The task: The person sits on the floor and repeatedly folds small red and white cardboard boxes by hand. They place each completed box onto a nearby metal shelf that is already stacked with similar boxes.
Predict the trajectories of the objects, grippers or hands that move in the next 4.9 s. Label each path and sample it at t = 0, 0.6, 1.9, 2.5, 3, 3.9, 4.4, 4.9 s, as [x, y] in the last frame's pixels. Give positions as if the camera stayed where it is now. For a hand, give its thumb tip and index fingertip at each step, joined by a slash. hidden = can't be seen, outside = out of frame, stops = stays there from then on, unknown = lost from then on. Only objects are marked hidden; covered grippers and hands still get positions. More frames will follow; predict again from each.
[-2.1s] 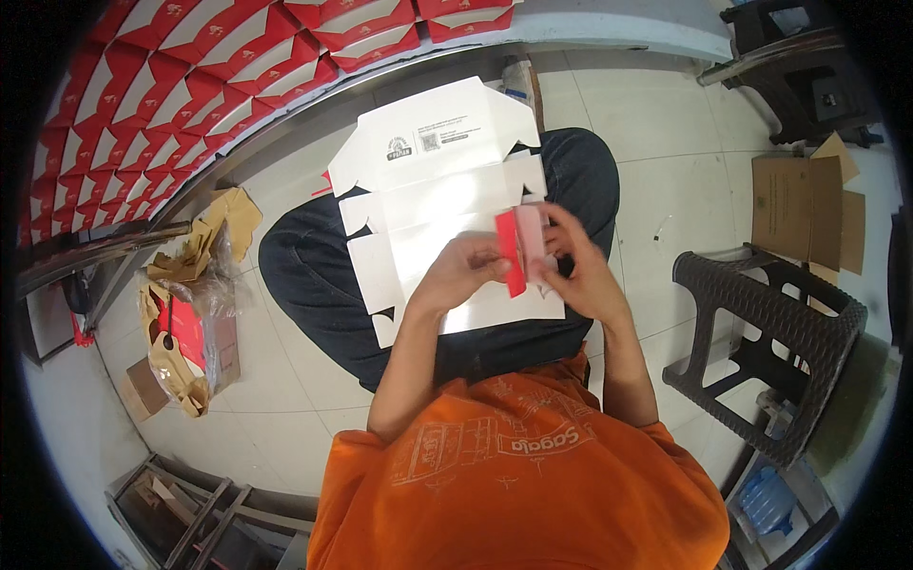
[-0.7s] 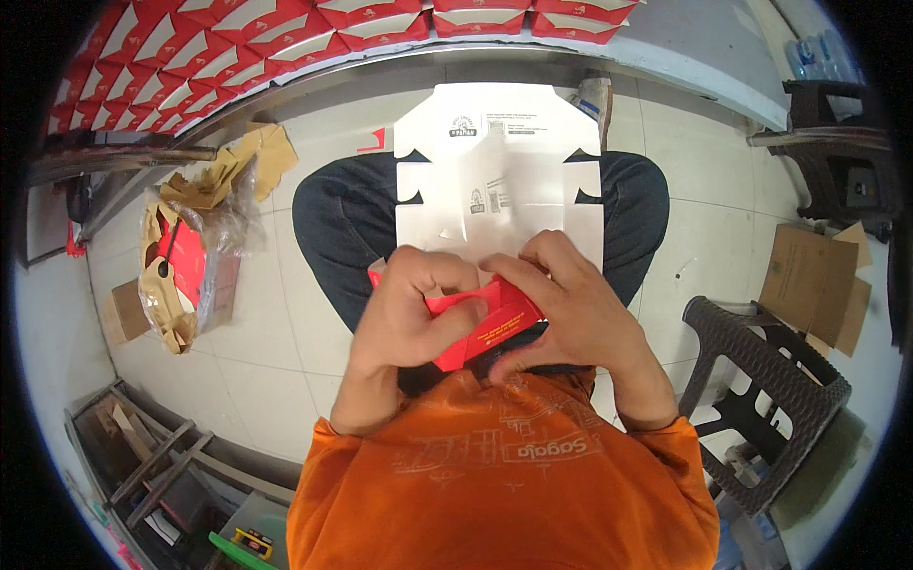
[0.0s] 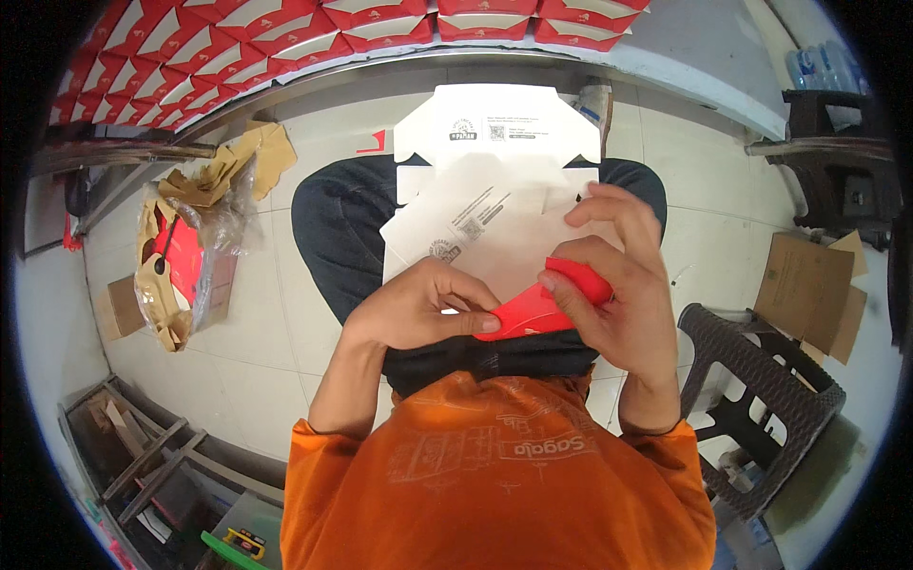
red and white cardboard box: [506, 271] [492, 253] [530, 245] [457, 299] [484, 344] [463, 286] [485, 266] [231, 255]
left hand: [493, 328]/[495, 320] [440, 210]/[454, 189] [553, 267]/[551, 230] [357, 263]/[393, 182] [438, 295]/[490, 226] [380, 320]/[421, 190] [448, 249]/[431, 219] [267, 230]/[296, 193]
right hand: [552, 287]/[562, 265] [537, 331]/[550, 296] [569, 299]/[567, 234] [559, 267]/[553, 270] [528, 302]/[552, 218] [536, 242]/[539, 186] [570, 244]/[572, 217] [238, 302]/[167, 268]

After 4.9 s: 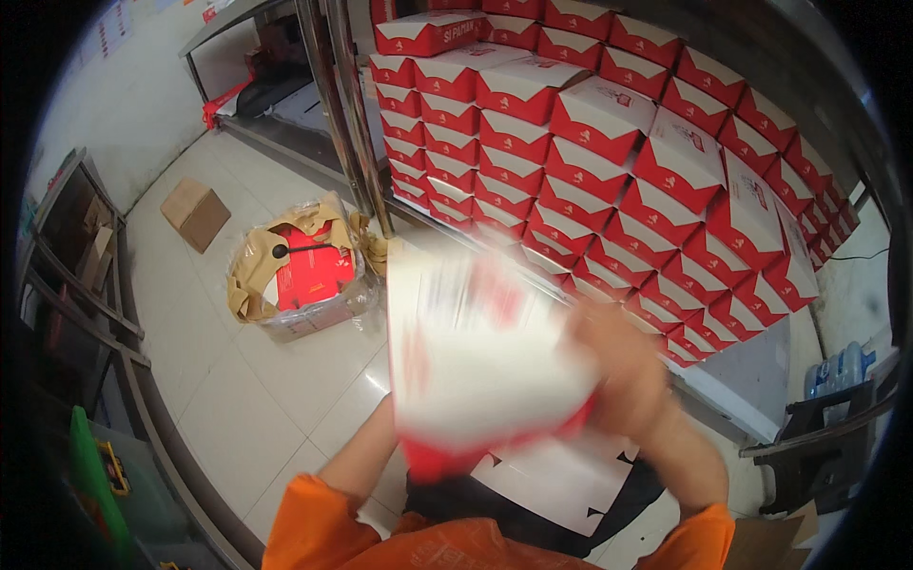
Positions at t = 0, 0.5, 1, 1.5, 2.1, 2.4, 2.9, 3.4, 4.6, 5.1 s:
red and white cardboard box: [485, 356] [528, 87] stops
red and white cardboard box: [556, 477] [556, 477] [638, 442] [659, 447] [655, 461] [618, 469] [613, 467] [604, 465] [623, 456] [627, 449]
left hand: [452, 346]/[481, 341] [595, 466]/[588, 433] [613, 485]/[606, 448] [611, 446]/[612, 448] [592, 504]/[600, 491] [571, 478]/[559, 479] [585, 515]/[595, 493] [567, 510]/[569, 506] [593, 419]/[598, 418] [600, 451]/[600, 442]
right hand: [536, 397]/[547, 353] [580, 313]/[629, 266] [638, 501]/[633, 500] [602, 517]/[618, 508] [631, 483]/[643, 475] [596, 486]/[615, 460] [578, 513]/[614, 462] [576, 540]/[579, 524] [639, 491]/[646, 482] [626, 492]/[637, 479]

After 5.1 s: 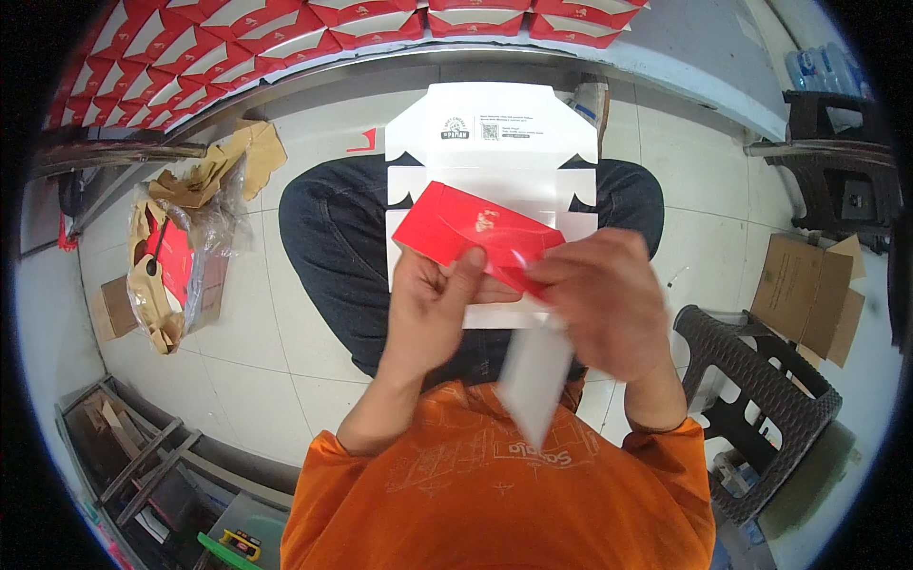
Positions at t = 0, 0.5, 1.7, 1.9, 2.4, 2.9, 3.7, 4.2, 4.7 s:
red and white cardboard box: [492, 256] [522, 247] [500, 297] [508, 325] [506, 257] [399, 326] hidden hidden hidden
left hand: [481, 252]/[484, 228] [531, 244]/[535, 214] [494, 358]/[491, 201] [500, 391]/[509, 217] [466, 268]/[435, 197] [378, 217]/[420, 224] unknown
right hand: [558, 310]/[563, 287] [573, 294]/[580, 244] [563, 337]/[550, 247] [576, 355]/[525, 290] [571, 247]/[574, 227] [482, 374]/[434, 343] unknown

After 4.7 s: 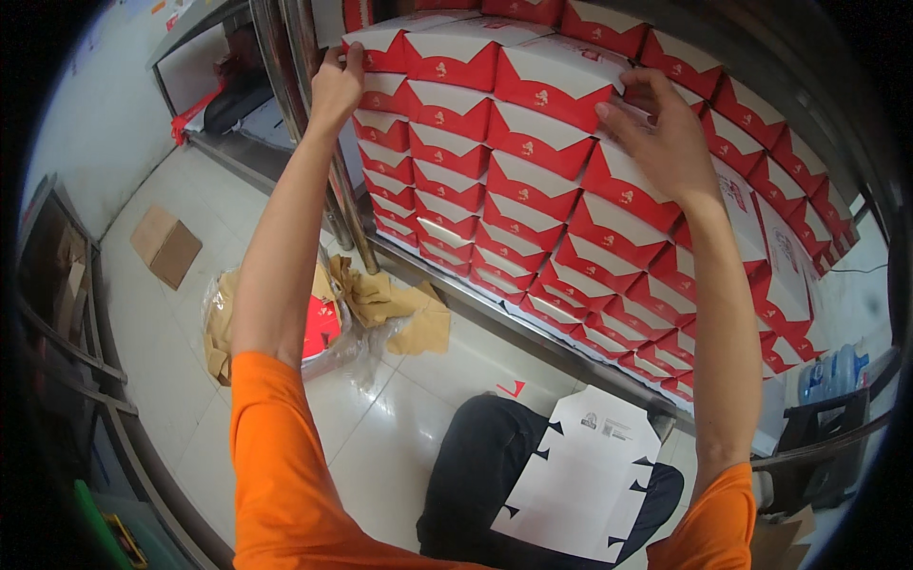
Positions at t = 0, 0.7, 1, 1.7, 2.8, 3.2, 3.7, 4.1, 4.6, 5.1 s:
red and white cardboard box: [582, 475] [555, 474] [542, 465] [578, 495] [582, 504] [616, 483] [615, 477] [599, 529] [591, 532] [607, 518]
left hand: [356, 44]/[347, 49] [599, 523]/[593, 484] [572, 515]/[572, 493] [607, 539]/[595, 534] [599, 518]/[598, 522] [623, 516]/[628, 497] [621, 555]/[649, 514] [586, 532]/[570, 538] [575, 543]/[574, 540] [574, 556]/[581, 551]
right hand: [604, 112]/[629, 80] [581, 543]/[595, 532] [556, 537]/[569, 523] [582, 560]/[605, 526] [619, 547]/[643, 533] [616, 559]/[637, 542] [625, 542]/[635, 538] [624, 530]/[636, 511] [586, 566]/[613, 516] outside/[637, 551]

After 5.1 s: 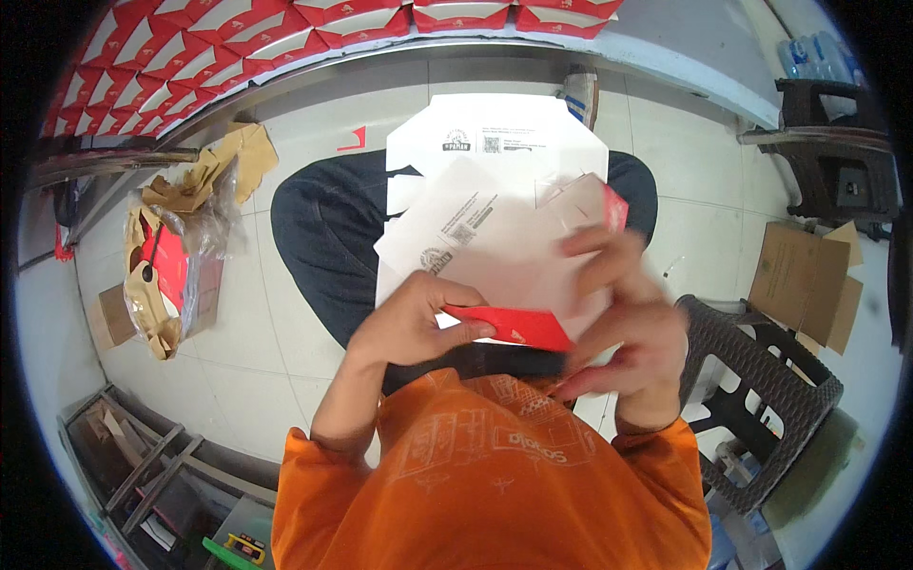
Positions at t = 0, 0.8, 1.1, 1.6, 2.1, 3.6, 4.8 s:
red and white cardboard box: [499, 264] [491, 268] [489, 261] [518, 262] [520, 239] [609, 355] [492, 313]
left hand: [485, 339]/[494, 328] [434, 220]/[449, 199] [477, 255]/[483, 231] [544, 263]/[542, 241] [517, 222]/[535, 205] [517, 359]/[542, 253] [476, 364]/[496, 220]
right hand: [540, 373]/[547, 334] [524, 355]/[549, 310] [515, 317]/[524, 290] [531, 298]/[570, 239] [555, 295]/[572, 273] [579, 230]/[571, 183] [540, 291]/[513, 232]

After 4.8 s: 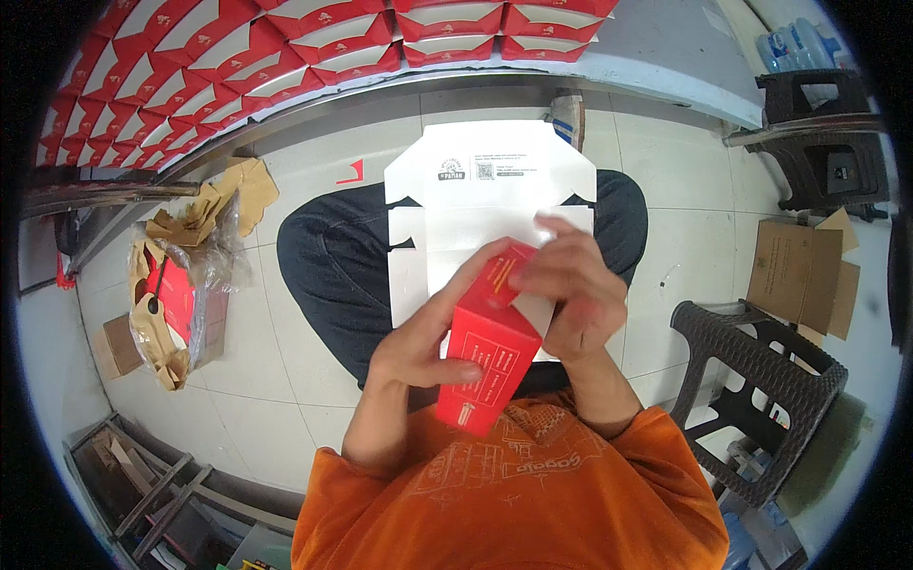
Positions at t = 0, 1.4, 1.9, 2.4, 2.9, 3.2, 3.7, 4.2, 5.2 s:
red and white cardboard box: [485, 221] [485, 221] [492, 242] [478, 236] [477, 241] [465, 218] [466, 198] [493, 313] [477, 299]
left hand: [484, 383]/[495, 245] [544, 263]/[508, 218] [577, 279]/[541, 229] [540, 293]/[542, 292] [494, 254]/[513, 259] [542, 292]/[532, 260] [556, 298]/[538, 256] [468, 338]/[463, 345] [479, 364]/[482, 354]

